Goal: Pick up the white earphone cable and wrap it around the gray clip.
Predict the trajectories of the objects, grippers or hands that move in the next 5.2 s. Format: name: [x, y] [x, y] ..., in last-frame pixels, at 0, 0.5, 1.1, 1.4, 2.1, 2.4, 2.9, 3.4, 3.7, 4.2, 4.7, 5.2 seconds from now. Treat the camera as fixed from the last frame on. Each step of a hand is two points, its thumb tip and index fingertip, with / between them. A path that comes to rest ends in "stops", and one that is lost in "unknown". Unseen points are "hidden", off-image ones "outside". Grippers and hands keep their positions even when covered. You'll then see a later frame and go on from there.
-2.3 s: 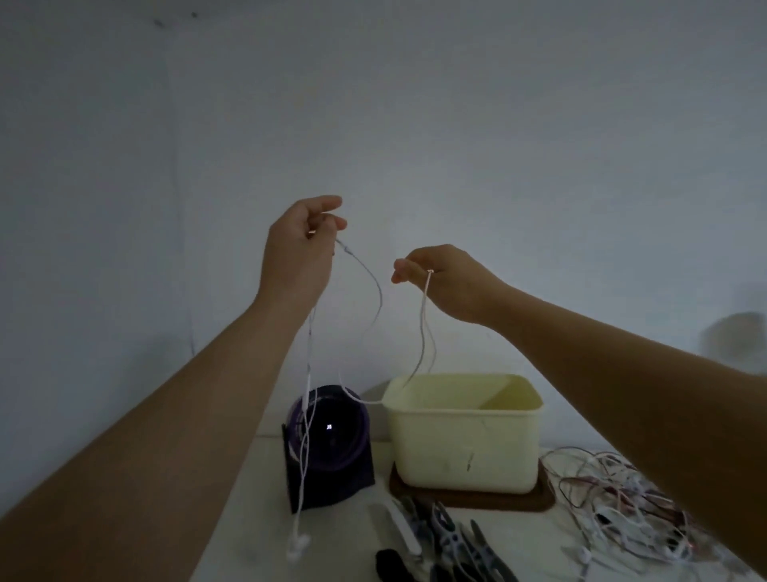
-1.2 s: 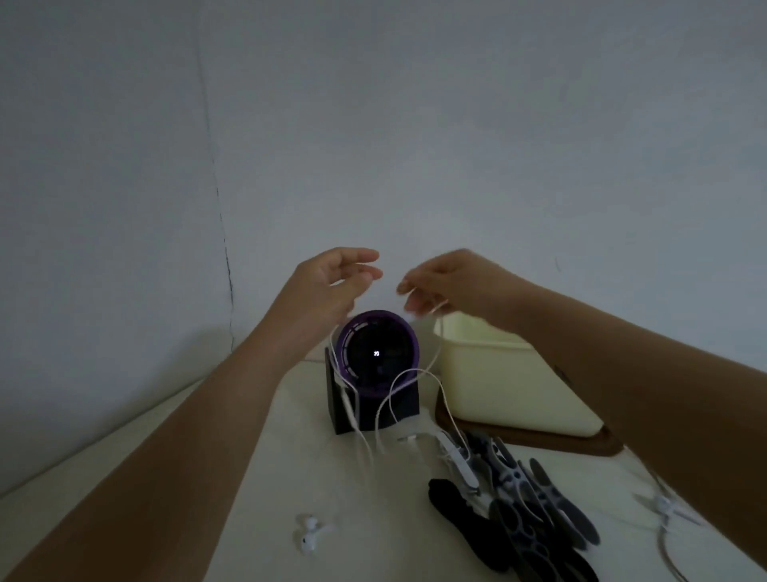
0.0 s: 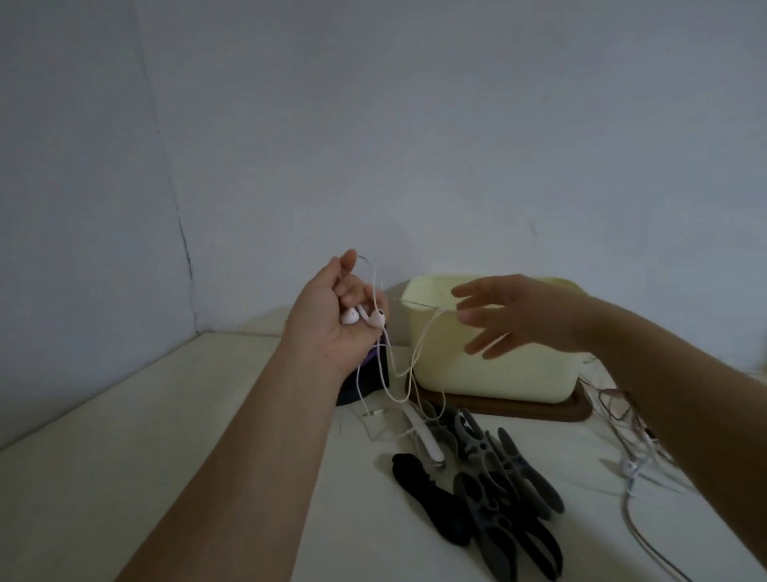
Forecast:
white wired earphones: [388, 350] [387, 358] [402, 372] [406, 361] [423, 355] [473, 355] [482, 370] [474, 367] [470, 364] [446, 353] [436, 343] [439, 335]
gray cable winder clip: [529, 470] [529, 470] [473, 281] [433, 276] [393, 276] [408, 297] [459, 334] [478, 330] [485, 336] [433, 291] [419, 273] [431, 271]
left hand: [340, 254]/[356, 254] [340, 250]/[362, 245] [406, 268]/[425, 299] [423, 243]/[441, 319] [406, 288]/[412, 308] [425, 307]/[424, 319] [459, 323]/[453, 335] [472, 331]/[481, 332] [486, 340]/[488, 333] [435, 293]/[439, 303] [420, 267]/[427, 281] [432, 273]/[442, 281]
right hand: [456, 316]/[444, 297] [497, 449]/[489, 436] [475, 269]/[475, 276] [436, 276]/[448, 280] [435, 301]/[426, 322] [456, 304]/[459, 322] [462, 323]/[458, 327] [458, 295]/[460, 296] [460, 279]/[462, 282] [484, 251]/[477, 239] [430, 293]/[424, 297] [438, 285]/[431, 298]

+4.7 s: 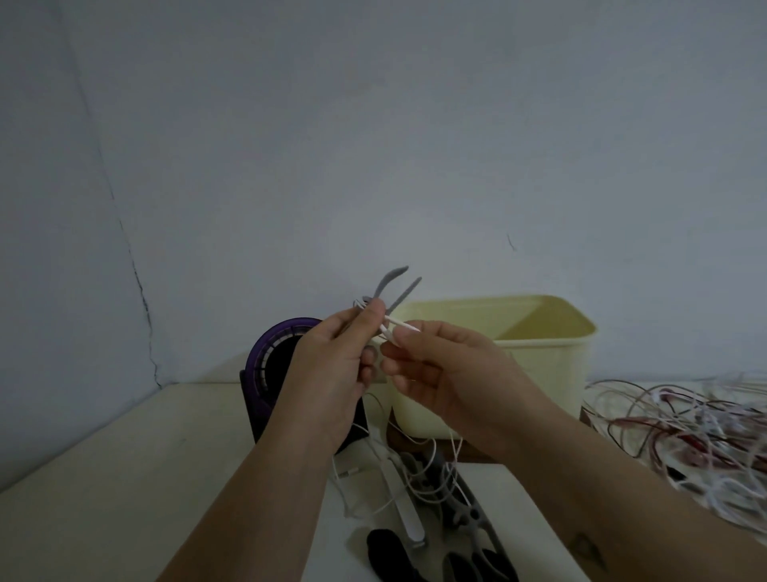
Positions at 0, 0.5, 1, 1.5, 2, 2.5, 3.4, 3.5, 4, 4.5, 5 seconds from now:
white wired earphones: [405, 390] [406, 382] [402, 381] [404, 379] [409, 371] [412, 370] [417, 364] [417, 363] [420, 366] [466, 413] [468, 432]
gray cable winder clip: [374, 308] [384, 306] [369, 303] [381, 308] [384, 302] [396, 307] [399, 314] [399, 315] [401, 314] [461, 379] [466, 409]
left hand: [381, 299]/[391, 314] [392, 306]/[405, 314] [377, 302]/[388, 314] [391, 303]/[408, 323] [393, 294]/[412, 305] [404, 299]/[415, 303] [403, 312]/[406, 311] [404, 314]/[409, 310] [411, 309]/[425, 312] [469, 388]/[481, 374] [486, 424]/[475, 369]
right hand: [391, 330]/[385, 335] [402, 319]/[391, 338] [405, 321]/[406, 314] [401, 333]/[394, 310] [397, 328]/[394, 312] [410, 323]/[410, 311] [422, 318]/[409, 307] [423, 322]/[410, 309] [432, 315]/[416, 315] [467, 279]/[403, 297] [472, 349]/[469, 362]

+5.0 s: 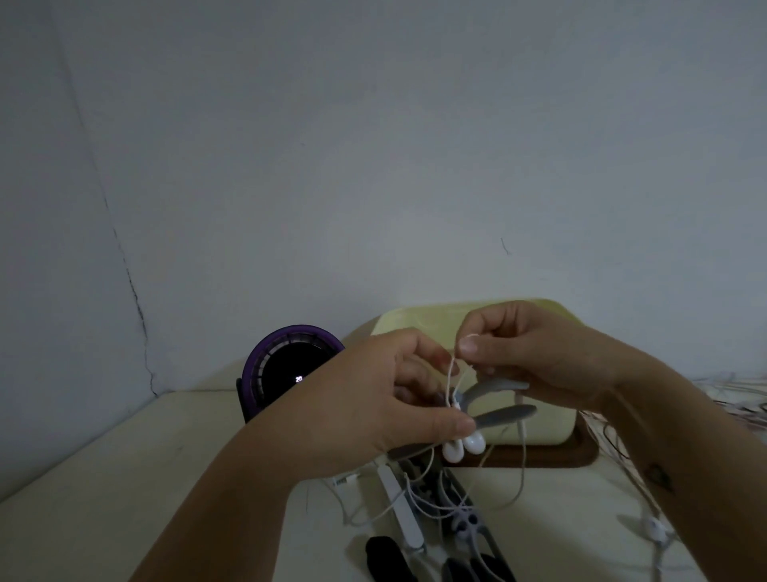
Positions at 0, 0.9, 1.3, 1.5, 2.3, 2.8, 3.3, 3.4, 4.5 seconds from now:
white wired earphones: [464, 438] [413, 386] [396, 363] [400, 346] [401, 329] [379, 344] [403, 358] [417, 358] [389, 304]
gray cable winder clip: [461, 415] [385, 341] [368, 331] [374, 324] [375, 308] [357, 315] [382, 336] [397, 342] [368, 285]
left hand: [481, 430]/[470, 375] [407, 344]/[408, 317] [366, 327]/[382, 321] [367, 314]/[391, 311] [371, 298]/[390, 291] [351, 306]/[373, 302] [391, 327]/[383, 317] [407, 337]/[400, 323] [358, 291]/[378, 268]
right hand: [466, 356]/[464, 368] [412, 362]/[416, 377] [397, 334]/[394, 325] [392, 344]/[390, 324] [416, 307]/[405, 283] [390, 372]/[389, 401] [403, 330]/[409, 353] [431, 307]/[427, 320] [399, 328]/[388, 365]

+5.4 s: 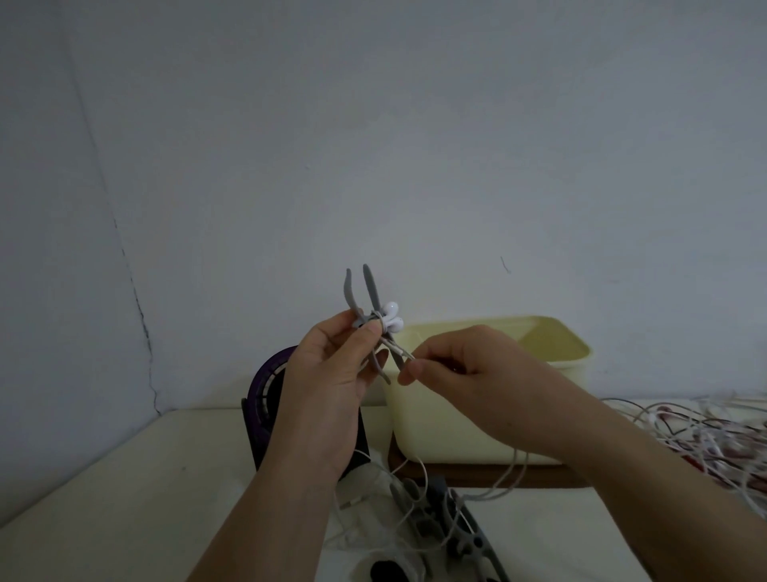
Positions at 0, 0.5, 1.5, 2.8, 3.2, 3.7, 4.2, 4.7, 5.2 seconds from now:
white wired earphones: [392, 338] [396, 338] [405, 348] [479, 395] [397, 329] [418, 356] [466, 396] [477, 391] [378, 329]
gray cable winder clip: [373, 323] [377, 327] [387, 344] [460, 383] [380, 328] [398, 347] [446, 388] [457, 377] [366, 328]
left hand: [374, 324]/[379, 306] [382, 325]/[392, 311] [406, 335]/[406, 328] [469, 401]/[470, 374] [385, 328]/[405, 309] [411, 349]/[413, 334] [460, 403]/[457, 377] [459, 399]/[472, 359] [370, 325]/[387, 314]
right hand: [405, 356]/[399, 382] [405, 363]/[415, 388] [411, 359]/[404, 363] [476, 308]/[473, 309] [403, 367]/[414, 404] [424, 346]/[421, 364] [451, 325]/[454, 335] [456, 334]/[457, 343] [404, 369]/[399, 392]

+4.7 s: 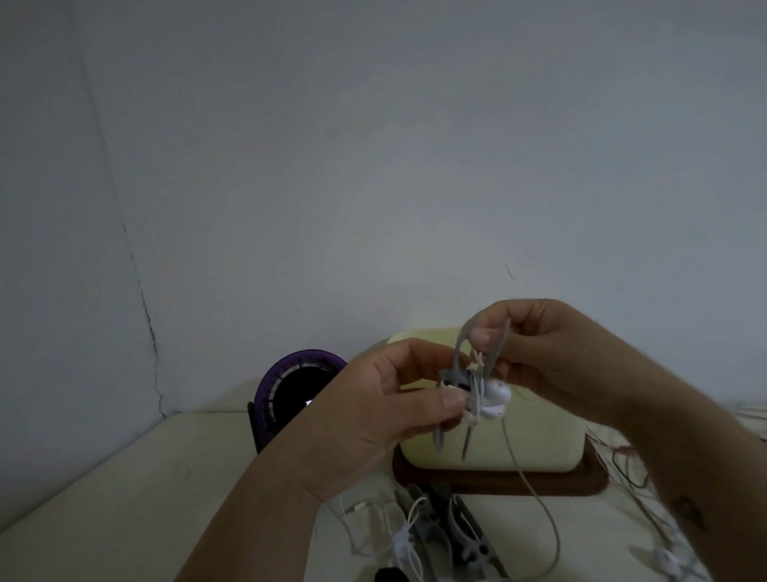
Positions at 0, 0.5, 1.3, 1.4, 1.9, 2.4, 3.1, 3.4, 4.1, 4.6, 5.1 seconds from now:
white wired earphones: [484, 398] [385, 336] [441, 369] [460, 387] [410, 323] [390, 335] [464, 381] [471, 395] [483, 380] [376, 331] [402, 343]
gray cable winder clip: [465, 384] [374, 334] [426, 367] [443, 382] [400, 327] [378, 336] [449, 381] [452, 390] [469, 377] [369, 337] [390, 347]
left hand: [467, 406]/[479, 366] [378, 332]/[395, 320] [435, 372]/[433, 355] [451, 391]/[453, 367] [405, 319]/[423, 311] [383, 334]/[397, 319] [447, 385]/[458, 363] [452, 394]/[463, 379] [482, 390]/[485, 358] [372, 334]/[389, 330] [397, 344]/[415, 332]
right hand: [463, 342]/[464, 351] [410, 376]/[405, 398] [460, 294]/[458, 333] [467, 290]/[469, 325] [428, 350]/[433, 400] [412, 355]/[422, 380] [446, 334]/[466, 347] [450, 347]/[472, 342] [430, 357]/[438, 381] [404, 379]/[396, 389] [406, 372]/[407, 388]

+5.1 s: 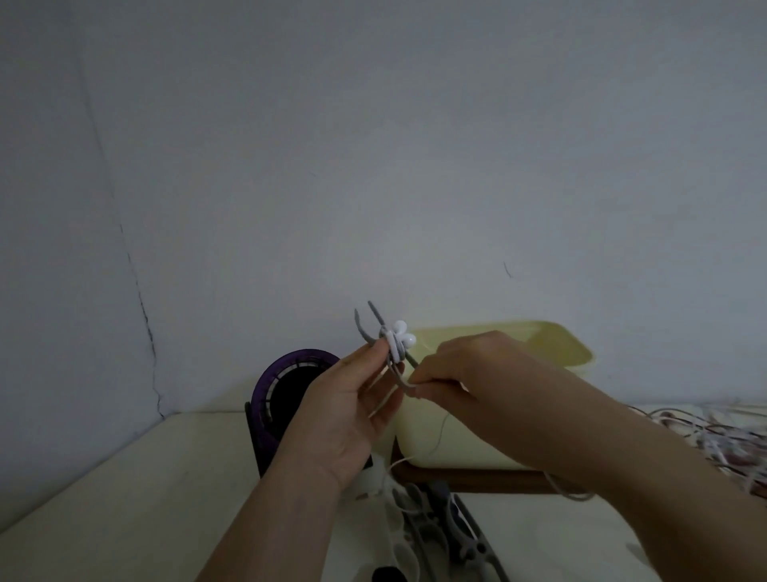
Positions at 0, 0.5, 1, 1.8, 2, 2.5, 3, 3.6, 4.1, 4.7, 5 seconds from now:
white wired earphones: [398, 342] [465, 386] [451, 348] [395, 341] [415, 349] [451, 390] [440, 319] [345, 322] [425, 364] [462, 360] [395, 320]
gray cable winder clip: [386, 346] [451, 382] [439, 343] [384, 341] [410, 355] [440, 386] [428, 317] [338, 327] [415, 365] [453, 360] [385, 325]
left hand: [393, 342]/[412, 330] [445, 383]/[461, 369] [436, 365]/[449, 328] [396, 345]/[410, 324] [422, 361]/[418, 337] [440, 401]/[456, 367] [433, 358]/[439, 300] [345, 334]/[352, 311] [415, 385]/[417, 349] [457, 388]/[474, 341] [388, 340]/[405, 310]
right hand: [401, 370]/[403, 387] [475, 323]/[483, 325] [442, 331]/[446, 361] [404, 374]/[428, 407] [416, 359]/[428, 388] [465, 330]/[471, 334] [422, 347]/[409, 347] [387, 397]/[394, 419] [438, 317]/[443, 354] [438, 330]/[460, 361] [407, 362]/[417, 402]

